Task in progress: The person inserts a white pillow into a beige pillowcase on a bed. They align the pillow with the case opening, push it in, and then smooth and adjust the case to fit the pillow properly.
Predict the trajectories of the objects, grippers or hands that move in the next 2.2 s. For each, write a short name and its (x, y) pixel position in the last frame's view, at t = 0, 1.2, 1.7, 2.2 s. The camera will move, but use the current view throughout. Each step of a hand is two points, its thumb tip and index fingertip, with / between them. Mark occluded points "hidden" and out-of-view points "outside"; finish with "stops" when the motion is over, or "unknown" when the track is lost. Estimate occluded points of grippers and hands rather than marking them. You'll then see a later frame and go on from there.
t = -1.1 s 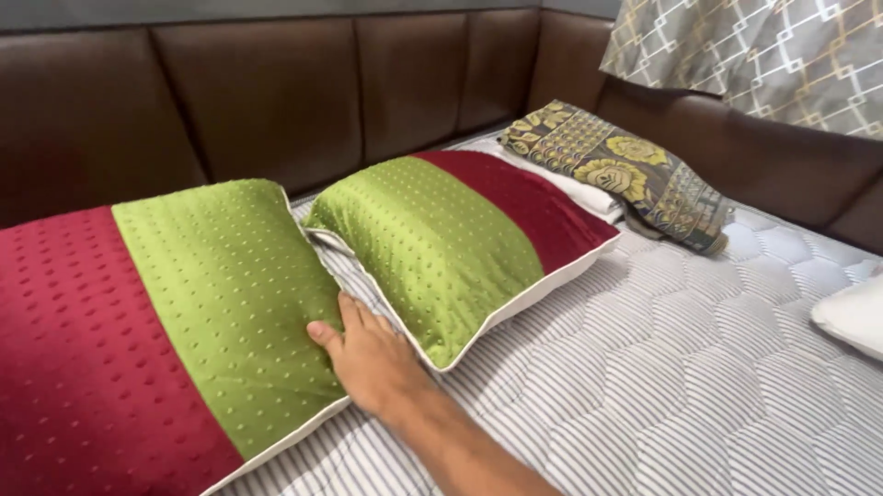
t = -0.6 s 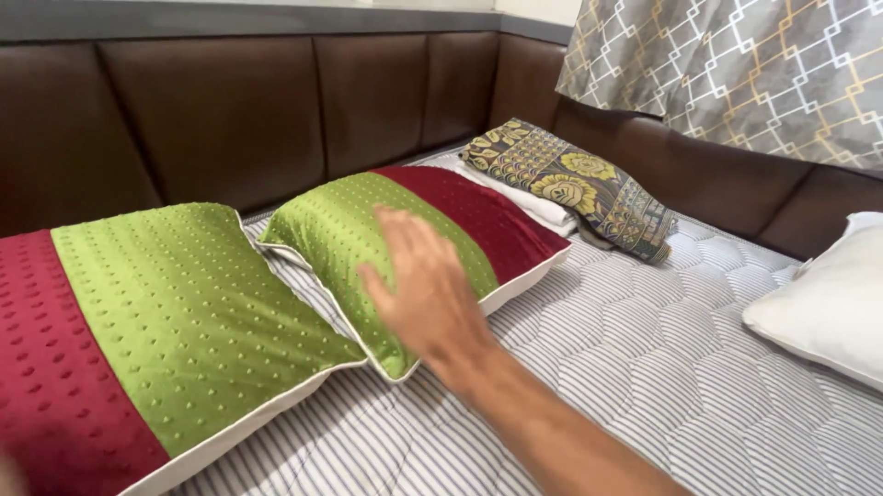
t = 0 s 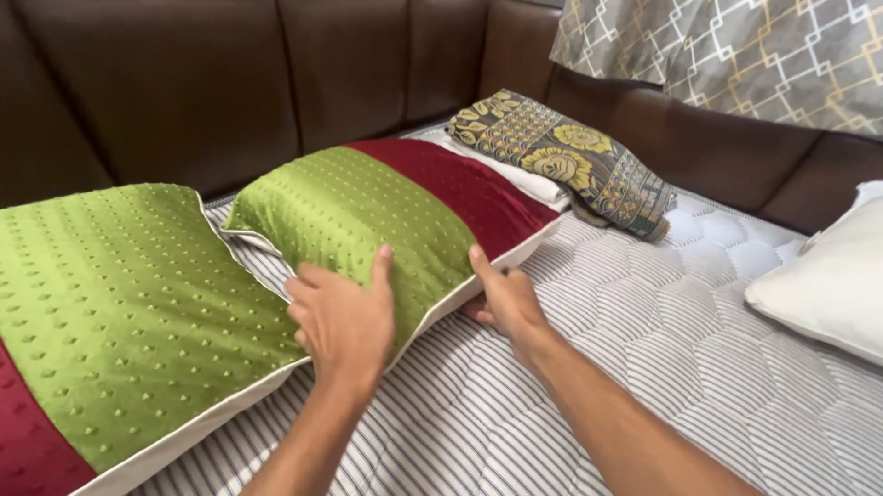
green and maroon dotted pillow: (393, 227) (51, 112) (4, 212) (1, 205)
left hand: (392, 249)/(317, 274) (31, 325)/(11, 307) (191, 345)/(161, 334) unknown
right hand: (478, 251)/(472, 279) (145, 212)/(207, 227) unknown

